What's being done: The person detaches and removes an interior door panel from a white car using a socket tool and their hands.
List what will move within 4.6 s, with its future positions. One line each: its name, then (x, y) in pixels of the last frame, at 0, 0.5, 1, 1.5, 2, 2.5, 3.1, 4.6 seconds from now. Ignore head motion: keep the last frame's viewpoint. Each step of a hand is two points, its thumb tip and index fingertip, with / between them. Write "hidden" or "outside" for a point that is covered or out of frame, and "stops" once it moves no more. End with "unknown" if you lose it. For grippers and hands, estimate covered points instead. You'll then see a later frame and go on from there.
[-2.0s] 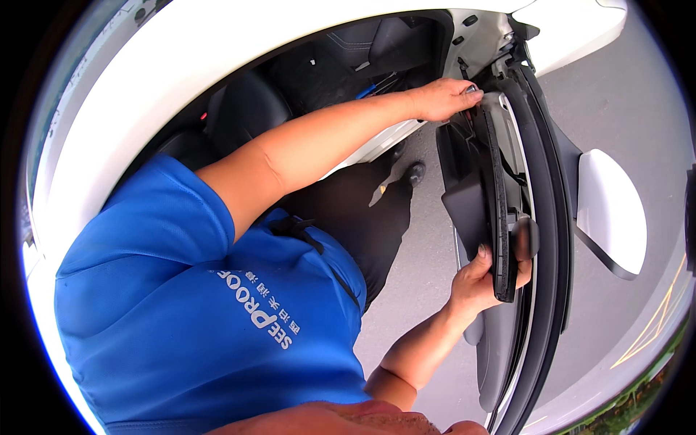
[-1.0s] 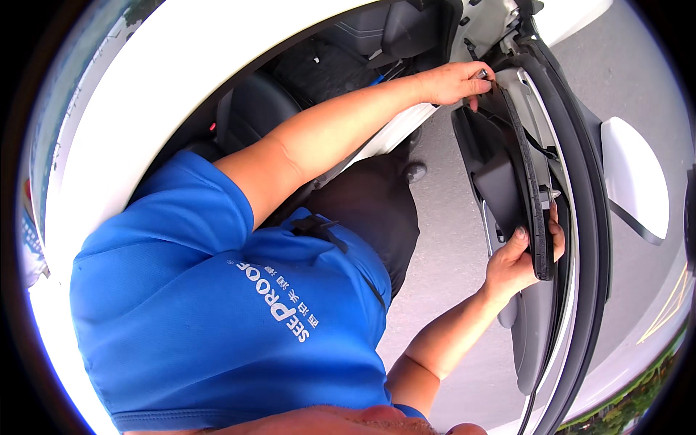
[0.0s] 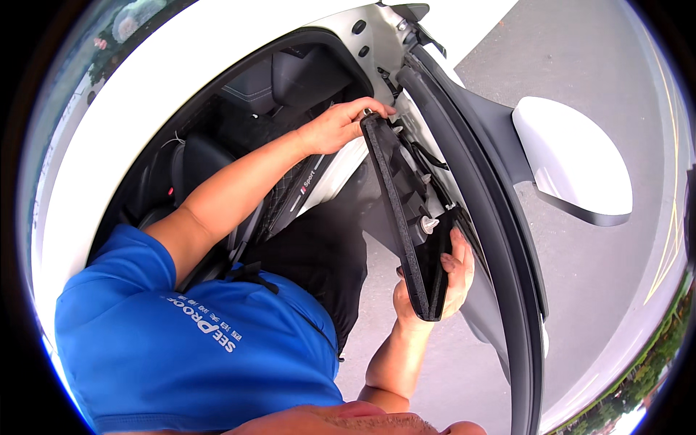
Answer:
metal socket wrench: (365, 112) (367, 108) (363, 117) (373, 122) (380, 118) (358, 79) (405, 122) (405, 115)
left hand: (378, 127)/(387, 114) (377, 126)/(391, 105) (374, 132)/(390, 116) (374, 133)/(394, 118) (388, 136)/(400, 114) (371, 103)/(393, 90) (413, 152)/(418, 155) (418, 145)/(394, 139)
right hand: (398, 258)/(451, 253) (402, 247)/(445, 247) (410, 259)/(451, 255) (400, 253)/(468, 253) (390, 242)/(474, 240) (385, 247)/(468, 249) (384, 246)/(471, 238) (384, 245)/(466, 237)

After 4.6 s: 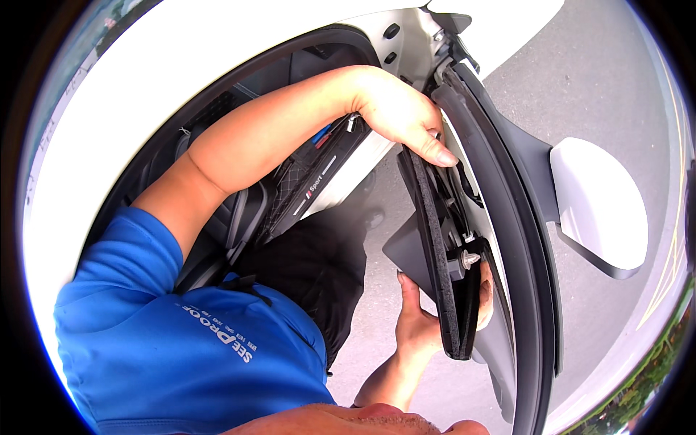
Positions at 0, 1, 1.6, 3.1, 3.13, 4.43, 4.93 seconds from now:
black and gray interior door panel: (437, 252) (439, 256) (447, 254) (463, 264) stops
metal socket wrench: (435, 135) (396, 145) (406, 154) (394, 125) (395, 125) (430, 153) (441, 112)
left hand: (449, 171)/(419, 158) (417, 194)/(434, 184) (420, 189)/(457, 176) (433, 138)/(439, 111) (433, 140)/(439, 109) (451, 162)/(454, 115) (462, 161)/(485, 69)
right hand: (401, 273)/(485, 270) (403, 274)/(496, 280) (407, 267)/(487, 268) (424, 258)/(515, 262) (425, 257)/(517, 262) (449, 247)/(515, 272) (443, 243)/(504, 272)

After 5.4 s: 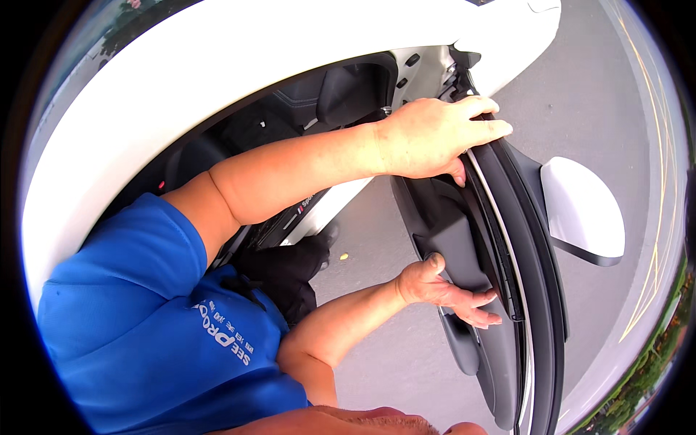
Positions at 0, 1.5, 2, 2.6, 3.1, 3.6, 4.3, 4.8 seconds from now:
black and gray interior door panel: (468, 261) (465, 258) (472, 263) (473, 261) (473, 260) (489, 310) (483, 297) (482, 296)
metal socket wrench: hidden hidden hidden hidden (422, 223) (374, 262) (369, 263) (368, 264)
left hand: (457, 173)/(507, 129) (405, 187)/(406, 165) (429, 191)/(416, 177) (433, 178)/(420, 155) (443, 251)/(427, 228) (450, 223)/(428, 229) (448, 232)/(423, 233) (450, 210)/(433, 224)
right hand: (450, 261)/(502, 292) (495, 287)/(516, 299) (497, 286)/(516, 293) (501, 287)/(518, 288) (491, 268)/(518, 275) (456, 340)/(498, 356) (511, 300)/(521, 297) (461, 277)/(518, 264)

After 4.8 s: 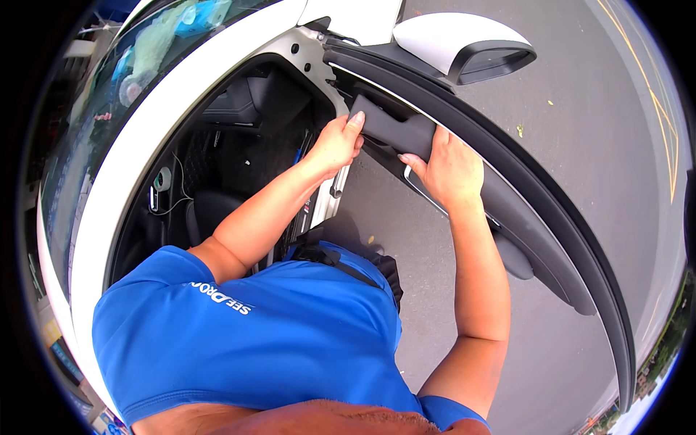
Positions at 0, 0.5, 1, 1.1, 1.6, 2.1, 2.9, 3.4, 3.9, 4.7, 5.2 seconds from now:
black and gray interior door panel: (440, 161) (428, 165) (442, 171) (440, 172) (443, 166) (443, 170) (443, 177) stops
metal socket wrench: (335, 185) (328, 198) (327, 195) (330, 193) (322, 194) (332, 187) (335, 187) (308, 225) hidden hidden (322, 191)
left hand: (363, 113)/(365, 132) (361, 127)/(361, 147) (347, 130)/(350, 153) (350, 129)/(352, 152) (347, 124)/(350, 149) (371, 123)/(370, 143) (374, 119)/(372, 143) (347, 172)/(342, 180) (379, 133)/(360, 113) (377, 127)/(363, 121) (364, 133)/(364, 138)
right hand: (409, 155)/(446, 117) (425, 163)/(440, 130) (431, 180)/(450, 143) (437, 179)/(450, 144) (422, 172)/(439, 133) (435, 171)/(453, 123) (433, 164)/(450, 123) (432, 163)/(450, 123) (429, 165)/(459, 118) (463, 195)/(487, 156) (460, 195)/(480, 166)

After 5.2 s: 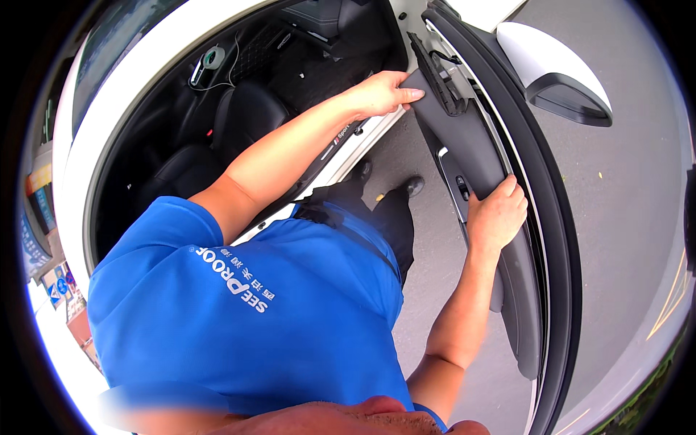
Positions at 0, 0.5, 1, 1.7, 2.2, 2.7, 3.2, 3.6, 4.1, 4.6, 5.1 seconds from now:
black and gray interior door panel: (478, 169) (471, 173) (455, 136) (442, 130) (437, 136) (431, 136) (449, 133) (443, 130) (440, 131) (447, 138) (442, 134)
metal socket wrench: (360, 125) (356, 135) (396, 116) (390, 135) (383, 137) (379, 138) (394, 128) (389, 124) (383, 121) (366, 14) (382, 26)
left hand: (424, 94)/(421, 98) (408, 103)/(408, 104) (419, 120)/(408, 119) (412, 140)/(403, 128) (403, 143)/(398, 127) (398, 147)/(394, 129) (415, 135)/(407, 119) (412, 132)/(407, 114) (401, 133)/(396, 120) (420, 50)/(424, 41) (420, 69)/(417, 69)
right hand: (481, 194)/(512, 178) (468, 201)/(502, 182) (452, 173)/(494, 145) (451, 147)/(491, 153) (442, 148)/(486, 152) (440, 144)/(485, 145) (461, 153)/(495, 144) (461, 156)/(494, 150) (457, 162)/(488, 154) (460, 155)/(497, 147) (453, 152)/(490, 144)

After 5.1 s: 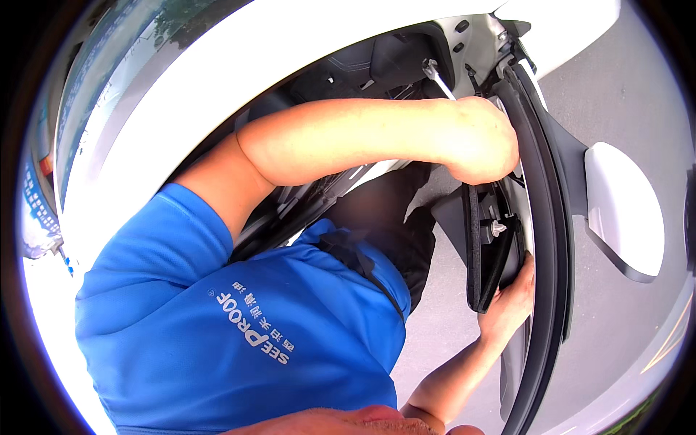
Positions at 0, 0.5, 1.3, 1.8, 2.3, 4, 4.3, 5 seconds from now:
metal socket wrench: (439, 82) (443, 82) (461, 78) (457, 73) hidden hidden hidden hidden
left hand: (481, 162)/(476, 156) (478, 165)/(480, 164) (500, 153)/(504, 155) (496, 150)/(502, 148) (481, 145)/(489, 147) (473, 173)/(472, 135) (472, 164)/(469, 130) (461, 140)/(476, 105)
right hand: (492, 265)/(531, 254) (487, 259)/(529, 248) (490, 257)/(529, 241) (504, 257)/(533, 245) (509, 262)/(534, 244) (456, 252)/(518, 247) (462, 251)/(520, 247) (463, 252)/(524, 244)

